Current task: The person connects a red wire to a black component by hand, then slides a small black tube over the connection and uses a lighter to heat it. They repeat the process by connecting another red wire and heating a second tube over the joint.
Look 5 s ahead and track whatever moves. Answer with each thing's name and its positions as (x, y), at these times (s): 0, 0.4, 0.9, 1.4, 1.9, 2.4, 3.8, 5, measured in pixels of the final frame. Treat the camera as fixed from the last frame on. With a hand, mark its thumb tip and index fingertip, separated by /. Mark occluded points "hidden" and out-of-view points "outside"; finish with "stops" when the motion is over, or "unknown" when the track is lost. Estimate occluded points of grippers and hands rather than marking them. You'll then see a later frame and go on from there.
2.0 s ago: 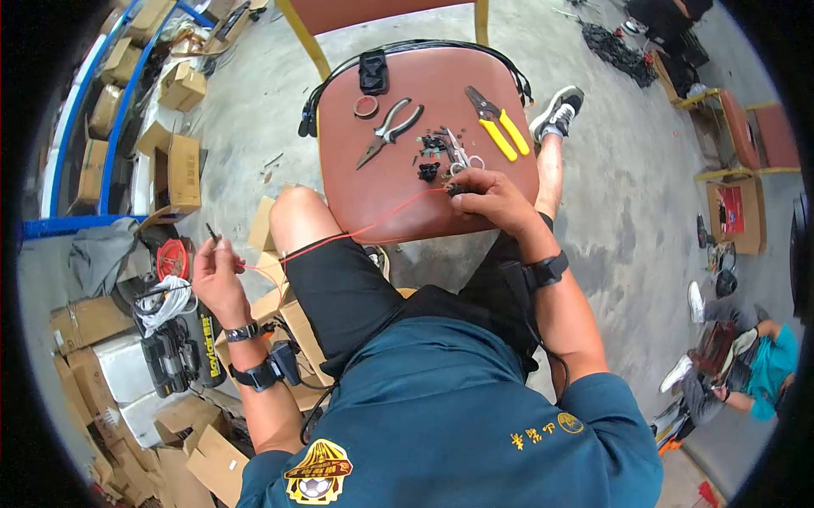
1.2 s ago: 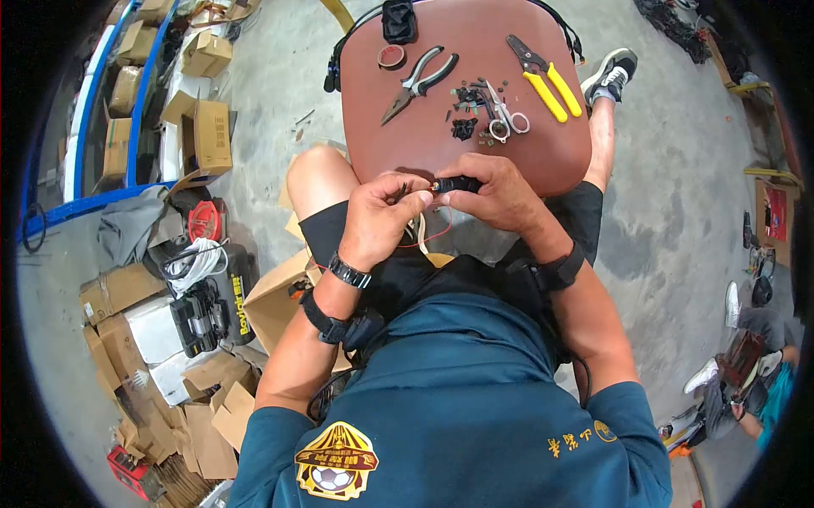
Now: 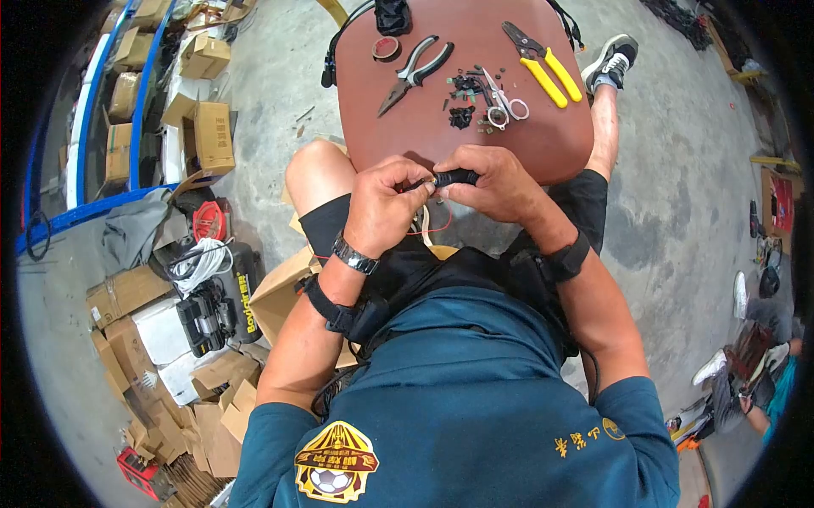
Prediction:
black elbow connector: (457, 178) (456, 167) (447, 161) (447, 161) (450, 152) (446, 151) (447, 153) (453, 158)
thin red wire: (435, 229) (426, 233) (425, 244) (428, 250) (409, 273) (392, 250) (389, 245) (389, 255)
small black heat-shrink tube: (412, 185) (409, 177) (387, 169) (401, 172) (403, 174) (384, 177) (380, 175) (387, 181)
left hand: (428, 188)/(431, 182) (431, 179)/(432, 169) (416, 171)/(416, 171) (429, 175)/(430, 160) (430, 175)/(433, 183) (419, 171)/(433, 173) (418, 176)/(436, 182) (420, 176)/(425, 170)
right hand: (450, 192)/(445, 171) (448, 183)/(443, 166) (460, 184)/(448, 153) (460, 179)/(452, 155) (466, 171)/(445, 125) (459, 157)/(447, 132) (460, 150)/(446, 140) (463, 140)/(452, 148)

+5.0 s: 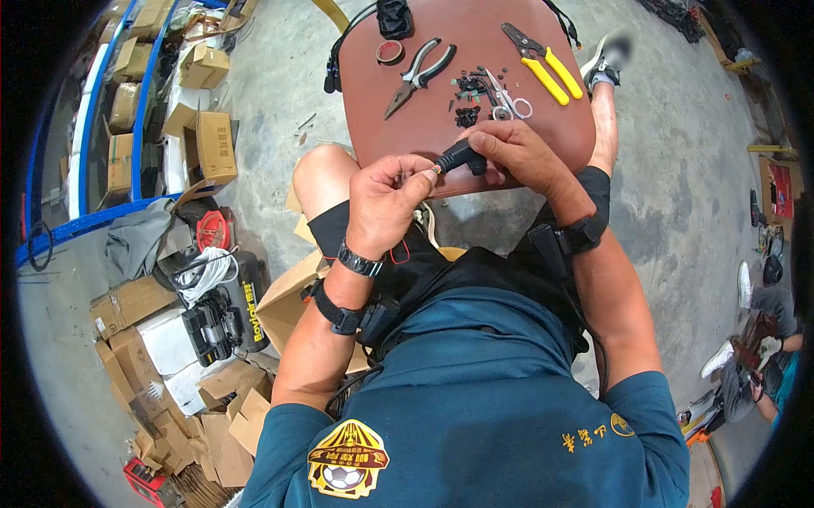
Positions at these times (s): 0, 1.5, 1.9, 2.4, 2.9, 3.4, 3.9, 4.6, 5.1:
black elbow connector: (462, 156) (470, 161) (466, 163) (473, 143) (481, 131) (479, 137) (438, 137) (436, 140) (433, 142)
thin red wire: (402, 254) (415, 252) (415, 251) (368, 235) (328, 198) (310, 203) (294, 188) (343, 183) (386, 179)
small black heat-shrink tube: (398, 180) (407, 177) (404, 179) (348, 170) (250, 196) (216, 215) (194, 257) (345, 184) (435, 163)
left hand: (431, 175)/(435, 169) (436, 178)/(440, 177) (435, 179)/(438, 180) (383, 173)/(388, 170) (279, 189)/(283, 184) (221, 201)/(240, 183) (217, 228)/(212, 204) (372, 211)/(370, 142) (408, 206)/(416, 197)
right hand: (471, 138)/(459, 147) (466, 137)/(471, 160) (463, 141)/(469, 159) (477, 115)/(472, 141) (495, 107)/(477, 126) (488, 109)/(469, 126) (456, 149)/(457, 132) (350, 207)/(338, 181) (424, 172)/(420, 175)

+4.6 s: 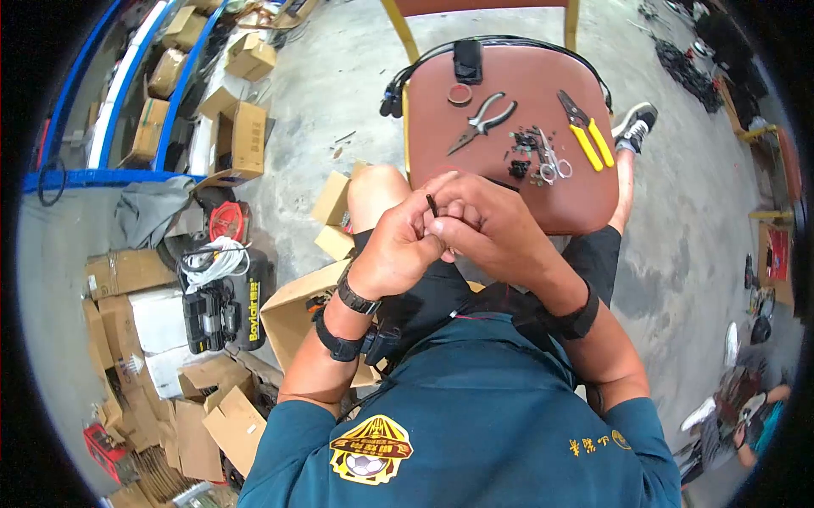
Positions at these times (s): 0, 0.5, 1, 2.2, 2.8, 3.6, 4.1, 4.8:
thin red wire: (417, 204) (457, 210) (469, 218) (489, 258) (491, 236) (473, 260) (466, 245) (461, 241)
small black heat-shrink tube: (432, 206) (504, 205) (491, 224) (492, 235) (514, 213) (475, 223) (451, 230) (445, 233)
left hand: (444, 234)/(455, 175) (472, 236)/(478, 229) (480, 236)/(486, 237) (485, 240)/(488, 242) (488, 242)/(491, 243) (471, 230)/(475, 221) (447, 234)/(451, 226) (442, 237)/(443, 224)
right hand: (441, 227)/(437, 202) (494, 211)/(490, 212) (500, 215)/(490, 218) (500, 237)/(494, 235) (508, 225)/(502, 224) (476, 249)/(480, 252) (470, 241)/(468, 249) (461, 244)/(459, 254)

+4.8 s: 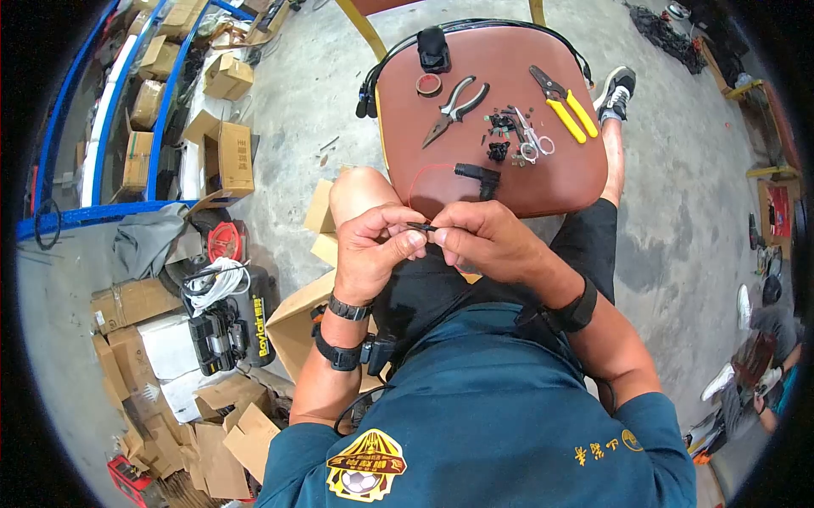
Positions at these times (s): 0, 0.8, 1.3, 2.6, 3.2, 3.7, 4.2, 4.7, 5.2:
thin red wire: (439, 232) (410, 230) (412, 228) (415, 221) (415, 221) (442, 226) (461, 249) (461, 236) (458, 238)
small black heat-shrink tube: (421, 226) (352, 206) (334, 203) hidden hidden (431, 231) (467, 221) (464, 217) (464, 214)
left hand: (419, 231)/(419, 218) (342, 207)/(350, 197) (329, 208)/(333, 188) (376, 231)/(380, 219) (375, 230)/(378, 218) (426, 238)/(422, 197) (458, 234)/(462, 227) stops
right hand: (439, 235)/(438, 245) (438, 253)/(436, 260) (453, 247)/(448, 249) (454, 248)/(450, 245) (454, 248)/(450, 245) (447, 234)/(444, 214) (476, 209)/(467, 209) (476, 211)/(465, 211) (472, 215)/(460, 202)

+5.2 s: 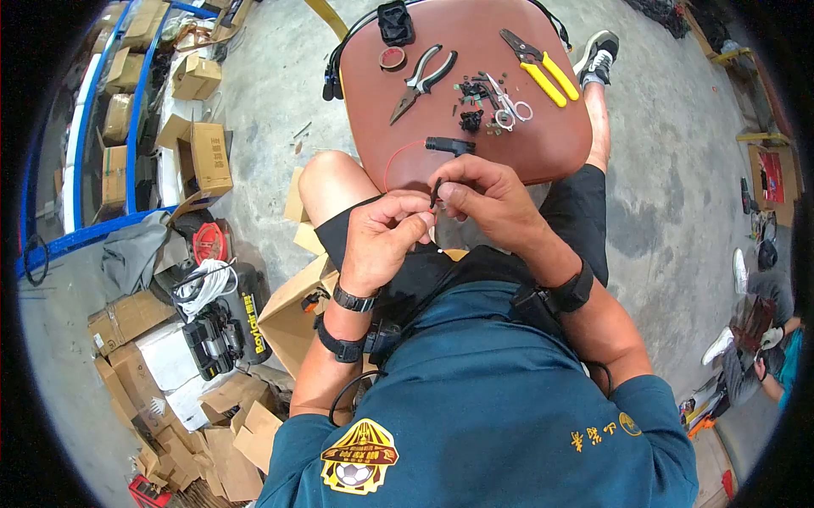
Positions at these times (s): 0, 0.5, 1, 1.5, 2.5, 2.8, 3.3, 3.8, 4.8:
thin red wire: (431, 218) (423, 183) (436, 177) (437, 154) (492, 157) (482, 159) (485, 130) (495, 132) (453, 144)
small black heat-shrink tube: (435, 193) (404, 141) (442, 108) (481, 78) (474, 114) (466, 108) (464, 91) (455, 93) (496, 57)
left hand: (429, 216)/(433, 205) (407, 170)/(411, 162) (423, 100)/(428, 100) (460, 92)/(458, 94) (442, 125)/(451, 112) (433, 119)/(446, 102) (439, 96)/(440, 79) (435, 91)/(435, 75) (478, 58)/(481, 46)
right hand: (444, 193)/(430, 180) (441, 198)/(434, 193) (452, 108)/(436, 93) (494, 87)/(486, 73) (463, 107)/(466, 115) (451, 95)/(451, 107) (456, 76)/(453, 88) (454, 78)/(450, 90) (507, 61)/(501, 69)

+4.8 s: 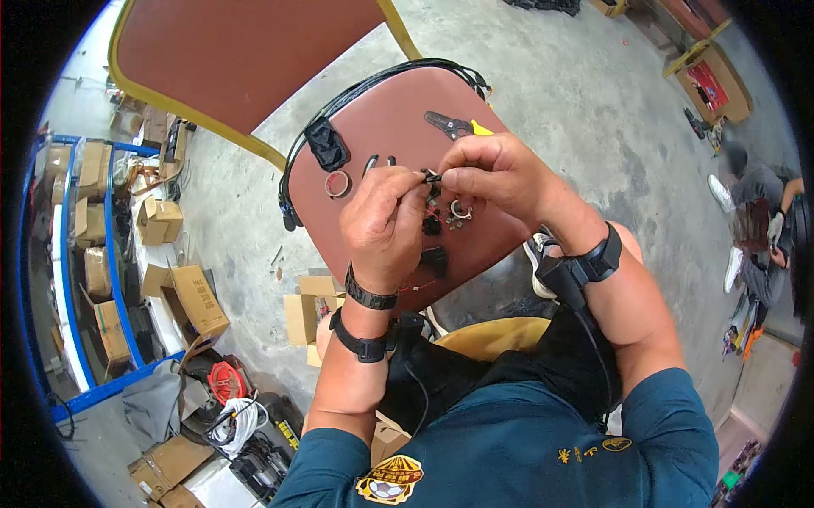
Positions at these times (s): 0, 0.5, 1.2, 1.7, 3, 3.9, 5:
thin red wire: (426, 282) (457, 277) (464, 255) (447, 271) (455, 233) (463, 241) (470, 235)
small black heat-shrink tube: (434, 178) (447, 195) (443, 205) (436, 207) (425, 191) (432, 196) (434, 198)
left hand: (418, 184)/(417, 175) (445, 206)/(447, 198) (433, 216)/(437, 210) (428, 219)/(428, 213) (421, 206)/(424, 206) (430, 209)/(428, 201) (427, 208)/(427, 197)
right hand: (445, 178)/(442, 184) (465, 201)/(460, 192) (458, 209)/(454, 203) (451, 211)/(449, 216) (440, 192)/(435, 191) (445, 189)/(440, 193) (442, 181)/(433, 182)

